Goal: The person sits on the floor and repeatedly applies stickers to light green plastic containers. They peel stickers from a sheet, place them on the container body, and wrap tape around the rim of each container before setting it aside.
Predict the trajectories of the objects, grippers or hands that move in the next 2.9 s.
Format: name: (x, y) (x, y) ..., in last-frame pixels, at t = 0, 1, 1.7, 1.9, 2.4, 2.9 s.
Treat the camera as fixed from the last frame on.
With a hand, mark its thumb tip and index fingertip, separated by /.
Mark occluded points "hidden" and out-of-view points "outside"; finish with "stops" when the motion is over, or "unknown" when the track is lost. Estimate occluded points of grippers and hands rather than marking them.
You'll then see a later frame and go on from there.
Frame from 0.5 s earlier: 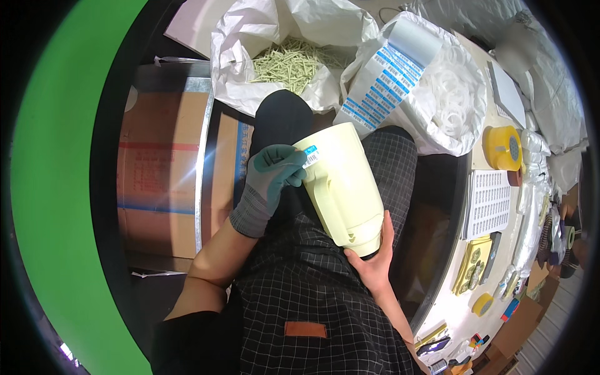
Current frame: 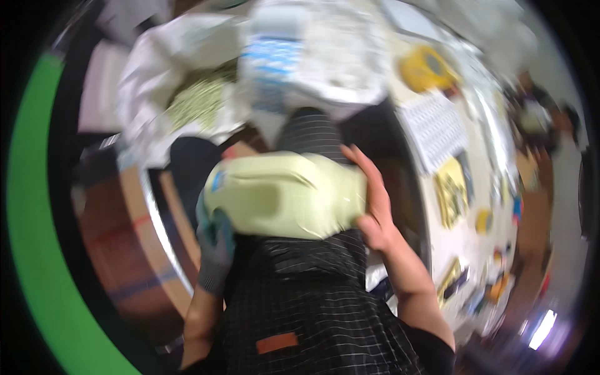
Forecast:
light green plastic container: (284, 195) (260, 175) (260, 175) (260, 175) (260, 175) (273, 180)
small sticker with black print: hidden hidden (447, 114) (447, 116) (455, 101) (308, 162)
left hand: (222, 213)/(214, 189) (374, 175)/(388, 140) (405, 178)/(421, 151) (405, 178)/(420, 152) (408, 176)/(420, 149) (312, 217)/(313, 196)
right hand: (342, 217)/(344, 154) (458, 178)/(460, 172) (446, 117)/(450, 119) (447, 117)/(448, 119) (455, 109)/(456, 103) (324, 177)/(321, 159)

